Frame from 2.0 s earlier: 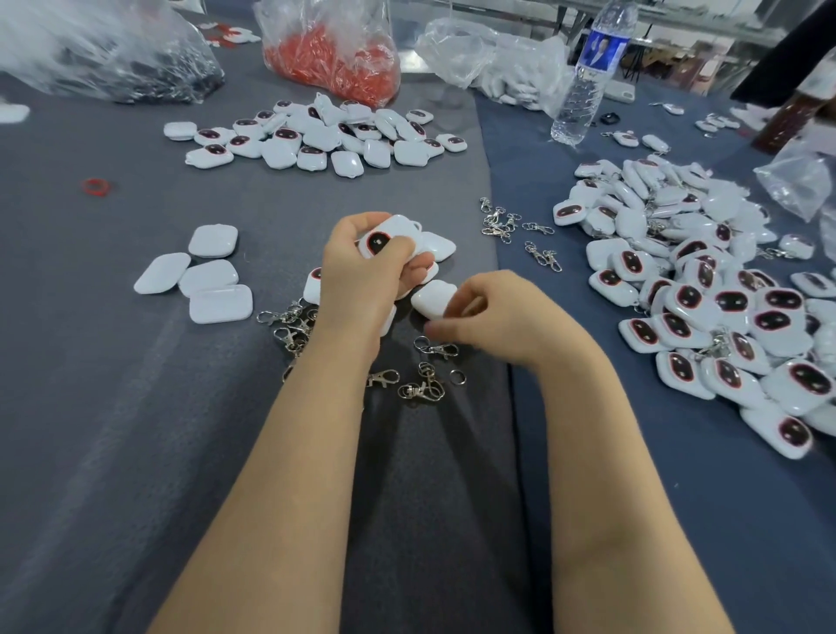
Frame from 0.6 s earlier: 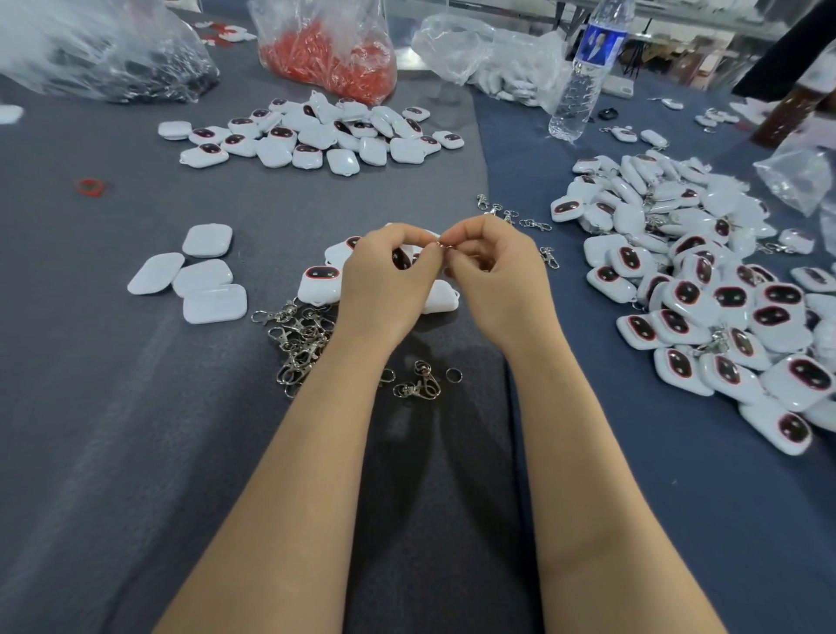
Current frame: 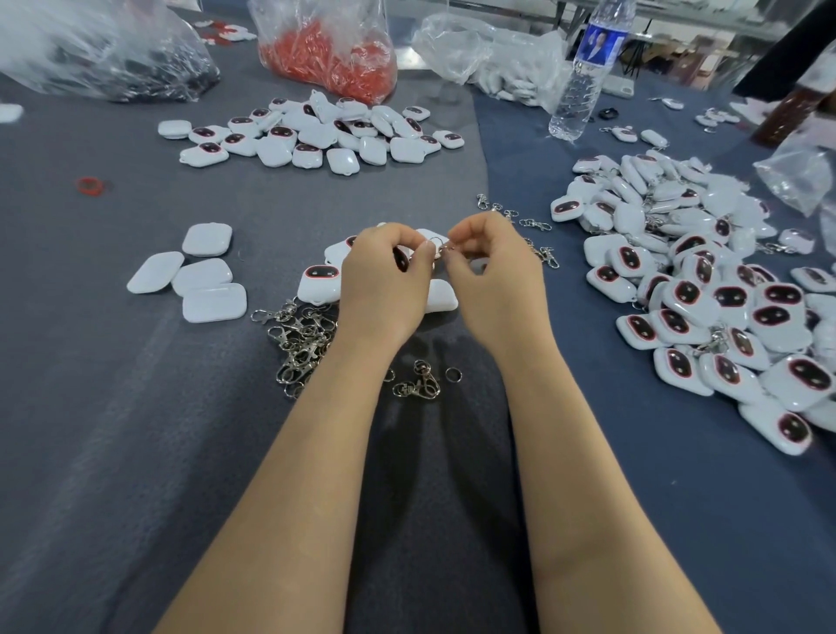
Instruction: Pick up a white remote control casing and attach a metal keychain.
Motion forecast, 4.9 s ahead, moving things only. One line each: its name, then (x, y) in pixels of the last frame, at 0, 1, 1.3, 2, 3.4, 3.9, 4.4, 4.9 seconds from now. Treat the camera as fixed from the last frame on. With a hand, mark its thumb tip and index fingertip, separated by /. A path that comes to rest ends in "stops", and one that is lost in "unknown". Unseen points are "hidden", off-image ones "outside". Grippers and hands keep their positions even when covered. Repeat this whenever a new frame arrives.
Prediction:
metal keychain clasp with ring: (441, 248) (445, 244) (440, 240) (444, 264) (437, 266) (435, 223) (430, 246) (432, 261)
left hand: (429, 239)/(435, 246) (434, 237)/(436, 241) (426, 239)/(431, 243) (424, 230)/(405, 197) (417, 251)/(407, 242) (414, 237)/(428, 238) (395, 225)/(400, 215) (425, 236)/(429, 218)
right hand: (453, 251)/(446, 237) (451, 241)/(454, 239) (448, 242)/(450, 235) (456, 251)/(458, 249) (446, 270)/(441, 270) (437, 233)/(432, 229) (443, 247)/(433, 257) (441, 256)/(436, 269)

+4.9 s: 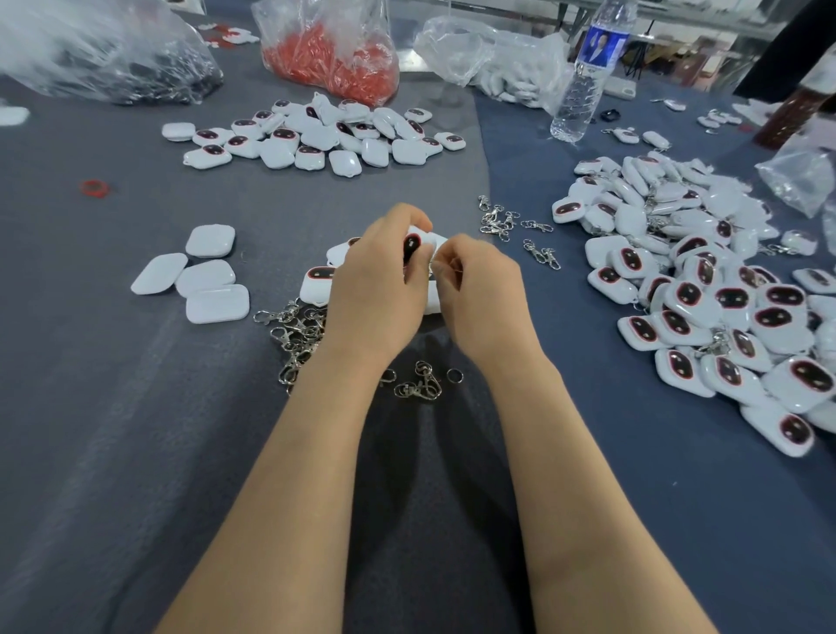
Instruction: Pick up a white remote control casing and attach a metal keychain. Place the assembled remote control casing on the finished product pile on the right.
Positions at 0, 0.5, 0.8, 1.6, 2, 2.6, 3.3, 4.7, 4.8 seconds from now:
white remote casing with red-black button panel: (415, 247) (403, 243) (402, 238) (399, 242) (427, 245) (407, 250) (445, 245) (697, 285) (713, 287)
metal keychain clasp with ring: (434, 263) (450, 229) (447, 234) (434, 244) (439, 259) (432, 239) hidden hidden hidden
left hand: (427, 238)/(431, 220) (396, 230)/(397, 235) (404, 222)/(409, 210) (402, 222)/(405, 212) (432, 235)/(440, 223) (399, 234)/(408, 233) (459, 230)/(449, 201) (652, 246)/(657, 235) (614, 235)/(624, 224)
right hand: (443, 258)/(438, 270) (434, 235)/(426, 235) (445, 246)/(444, 261) (431, 253)/(429, 247) (447, 256)/(439, 269) (439, 244)/(428, 248) (479, 229)/(463, 231) (703, 264)/(702, 244) (647, 256)/(640, 243)

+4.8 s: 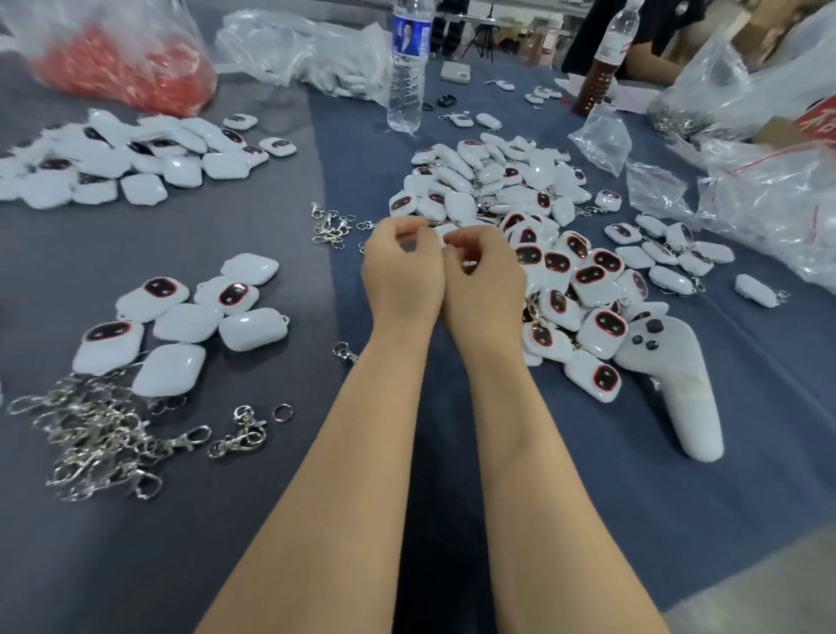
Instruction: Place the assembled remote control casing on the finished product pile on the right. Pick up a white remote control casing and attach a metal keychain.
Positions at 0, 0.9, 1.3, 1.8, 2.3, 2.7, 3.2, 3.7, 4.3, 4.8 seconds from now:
white remote casing with red-black button panel: (252, 328) (227, 284) (153, 287) (143, 289) (117, 290) (188, 292) (196, 285) (202, 296) (198, 290) (209, 294)
metal keychain clasp with ring: (180, 442) (180, 442) (180, 442) (183, 405) (186, 374) (258, 292) (264, 293) (253, 294) (245, 305) (251, 291)
left hand: (420, 231)/(427, 219) (203, 266)/(189, 249) (141, 269)/(142, 273) (142, 278)/(147, 261) (112, 279)/(116, 261) (193, 282)/(217, 261) (256, 290)/(253, 284) (254, 288)/(259, 290) (230, 281)/(236, 289) (250, 286)/(248, 293)
right hand: (452, 247)/(443, 235) (240, 303)/(228, 259) (188, 429)/(239, 369) (153, 438)/(180, 407) (190, 353)/(197, 349) (258, 273)/(251, 277) (263, 273)/(254, 276) (255, 275)/(246, 281) (252, 296)/(239, 290) (262, 275)/(249, 281)

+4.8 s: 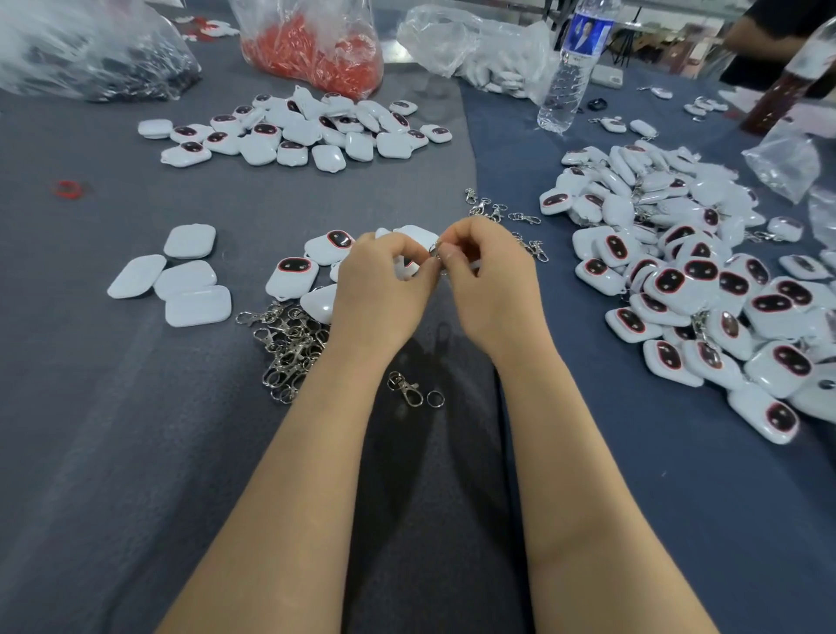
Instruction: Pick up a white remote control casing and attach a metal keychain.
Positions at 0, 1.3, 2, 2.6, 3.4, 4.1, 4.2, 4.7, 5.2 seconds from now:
white remote casing with red-black button panel: (395, 254) (396, 259) (397, 259) (396, 259) (411, 262) (412, 260) (412, 259) (408, 264) (405, 258)
metal keychain clasp with ring: (436, 256) (428, 255) (427, 255) (426, 260) (440, 263) (435, 275) (435, 274) (429, 277) (431, 261)
left hand: (435, 252)/(429, 259) (422, 248)/(425, 255) (417, 250)/(422, 258) (413, 253)/(419, 260) (430, 256)/(415, 240) (419, 251)/(410, 229) (417, 251)/(409, 228) (408, 254)/(407, 233) (405, 253)/(421, 245)
right hand: (447, 244)/(437, 247) (438, 254)/(435, 247) (433, 255)/(434, 251) (427, 265)/(431, 263) (454, 263)/(448, 261) (450, 263)/(443, 262) (447, 264)/(441, 263) (445, 268)/(436, 261) (434, 240)/(425, 247)

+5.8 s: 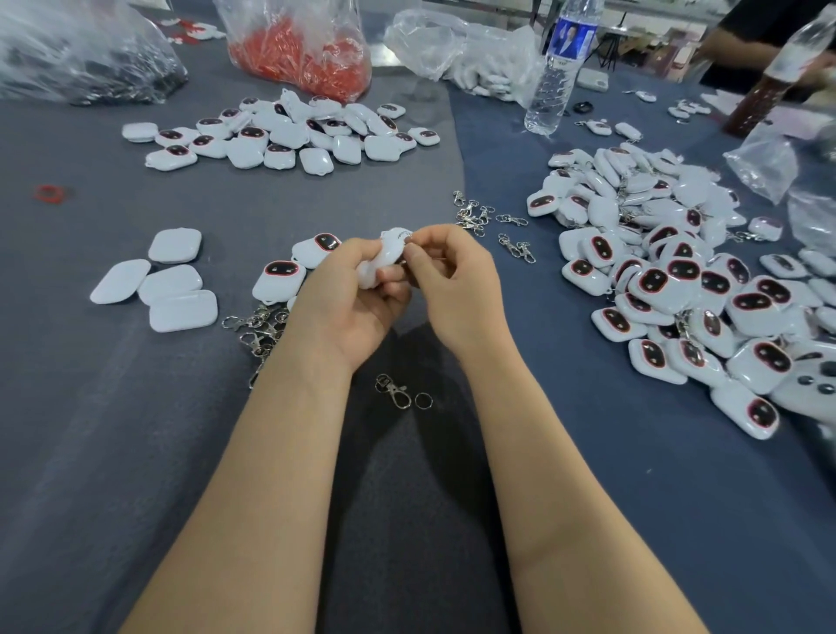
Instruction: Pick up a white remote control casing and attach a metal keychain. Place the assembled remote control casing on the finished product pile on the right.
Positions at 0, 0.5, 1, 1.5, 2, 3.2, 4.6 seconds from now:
white remote casing with red-black button panel: (381, 259) (388, 253) (387, 253) (391, 251) (387, 256) (375, 247) (758, 356)
metal keychain clasp with ring: (406, 256) (414, 279) (410, 240) (414, 267) (412, 245) (435, 262) hidden
left hand: (386, 251)/(399, 239) (386, 251)/(392, 228) (393, 246)/(406, 238) (391, 243)/(396, 222) (393, 247)/(406, 233) (375, 245)/(382, 224) (545, 223)/(557, 215)
right hand: (410, 249)/(407, 246) (417, 265)/(415, 276) (415, 237)/(409, 236) (419, 259)/(413, 266) (421, 236)/(412, 238) (413, 254)/(407, 261) (556, 237)/(549, 230)

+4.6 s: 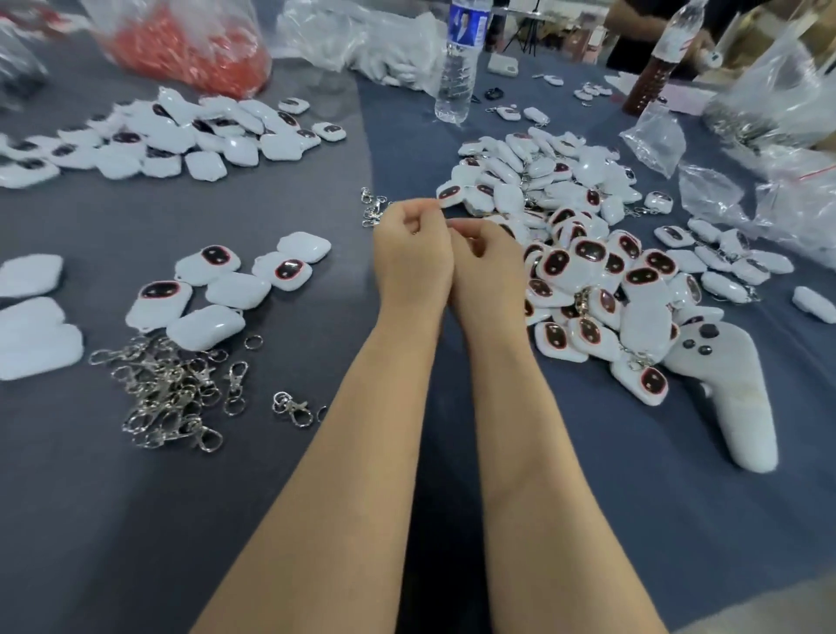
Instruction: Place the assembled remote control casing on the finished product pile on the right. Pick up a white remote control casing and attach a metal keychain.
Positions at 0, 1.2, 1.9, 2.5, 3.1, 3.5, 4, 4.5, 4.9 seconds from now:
white remote casing with red-black button panel: (282, 271) (249, 244) (264, 254) (273, 266) (264, 239) stops
metal keychain clasp with ring: hidden hidden (351, 346) (322, 257) (319, 259) (320, 256) (316, 254) stops
left hand: (432, 217)/(443, 208) (257, 239)/(262, 235) (269, 244)/(249, 212) (309, 255)/(329, 255) (313, 261)/(309, 268) (317, 260)/(317, 266) (312, 258)/(312, 264) stops
right hand: (444, 231)/(437, 224) (317, 374)/(348, 325) (331, 335)/(344, 341) (331, 244)/(321, 247) (329, 254)/(312, 247) (328, 254)/(323, 250) (326, 256)/(318, 252) stops

